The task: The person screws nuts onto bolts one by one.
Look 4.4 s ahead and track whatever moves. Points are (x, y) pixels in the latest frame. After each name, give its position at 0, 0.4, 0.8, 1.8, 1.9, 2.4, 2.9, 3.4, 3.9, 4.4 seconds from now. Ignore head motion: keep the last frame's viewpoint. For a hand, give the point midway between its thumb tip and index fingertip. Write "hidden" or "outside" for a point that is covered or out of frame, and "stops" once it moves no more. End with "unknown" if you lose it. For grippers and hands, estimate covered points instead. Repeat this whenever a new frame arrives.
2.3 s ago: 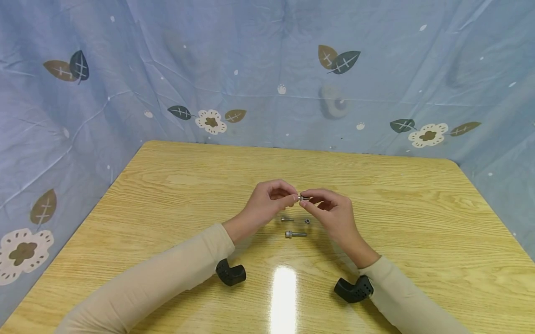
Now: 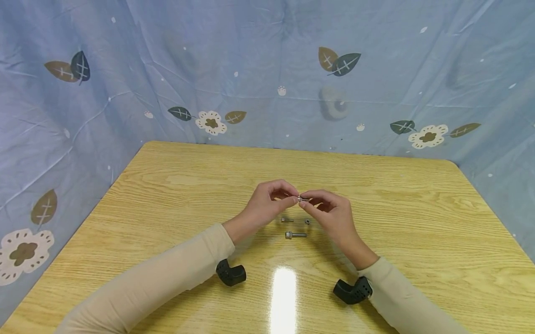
short silver bolt: (302, 199) (302, 198) (299, 196) (297, 205) (297, 205) (295, 209) stops
silver hex nut: (301, 199) (301, 198) (297, 196) (295, 205) (295, 205) (295, 209) stops
left hand: (300, 199) (300, 198) (297, 197) (295, 206) (295, 206) (294, 211) (293, 212) (293, 212) (289, 213) (286, 222)
right hand: (303, 201) (303, 200) (308, 198) (304, 206) (304, 207) (302, 210) (301, 213) (301, 213) (305, 214) (306, 222)

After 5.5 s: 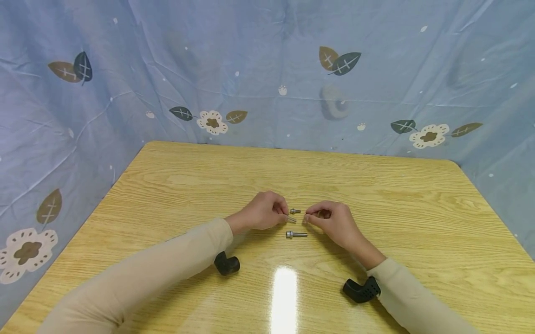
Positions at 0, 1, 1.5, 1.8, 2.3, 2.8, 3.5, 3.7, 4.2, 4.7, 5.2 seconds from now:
thin silver bolt: (291, 220) (296, 210) (298, 210) (299, 211) (298, 208) stops
silver hex nut: (306, 218) (303, 210) (306, 211) (305, 209) stops
left hand: (289, 220) (296, 210) (297, 210) (298, 210) (298, 210) (299, 208) stops

